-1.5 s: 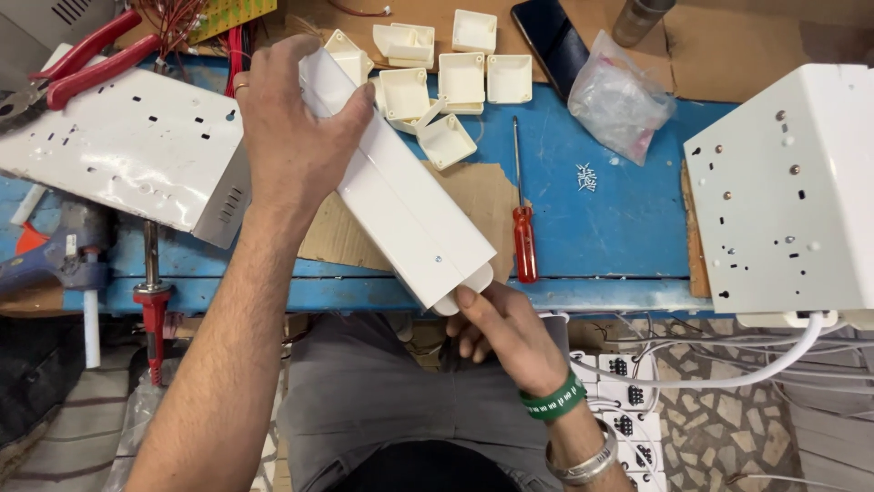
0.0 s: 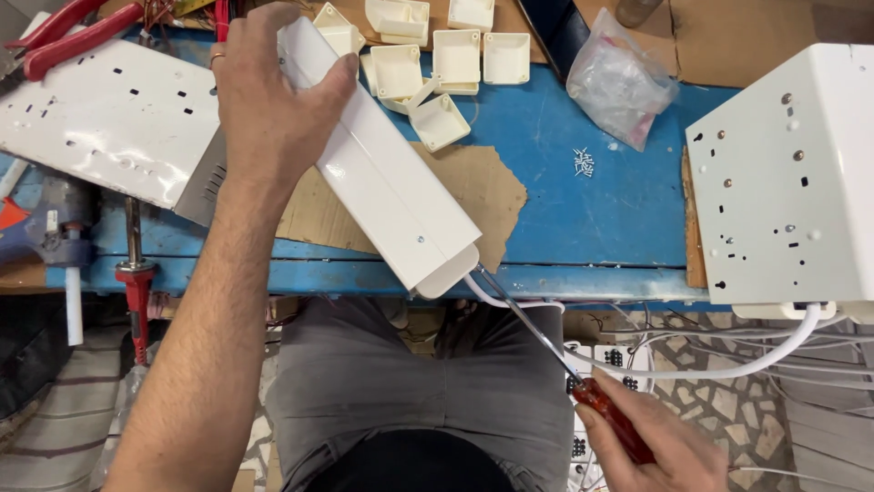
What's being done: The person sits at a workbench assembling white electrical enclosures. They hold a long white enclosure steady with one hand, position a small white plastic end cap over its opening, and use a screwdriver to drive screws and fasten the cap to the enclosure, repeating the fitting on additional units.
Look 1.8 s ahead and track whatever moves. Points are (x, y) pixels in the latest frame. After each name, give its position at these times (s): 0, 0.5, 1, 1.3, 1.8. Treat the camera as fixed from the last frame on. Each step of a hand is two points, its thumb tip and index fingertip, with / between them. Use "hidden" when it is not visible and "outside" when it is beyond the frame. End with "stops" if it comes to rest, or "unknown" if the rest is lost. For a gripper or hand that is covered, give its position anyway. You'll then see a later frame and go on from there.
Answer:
left hand: (341, 74)/(292, 23) (337, 75)/(287, 8) (327, 81)/(281, 12) (321, 78)/(272, 24) (321, 80)/(266, 18)
right hand: (589, 408)/(608, 367) (596, 398)/(584, 402) (609, 388)/(598, 400) (593, 400)/(608, 371) (593, 401)/(594, 391)

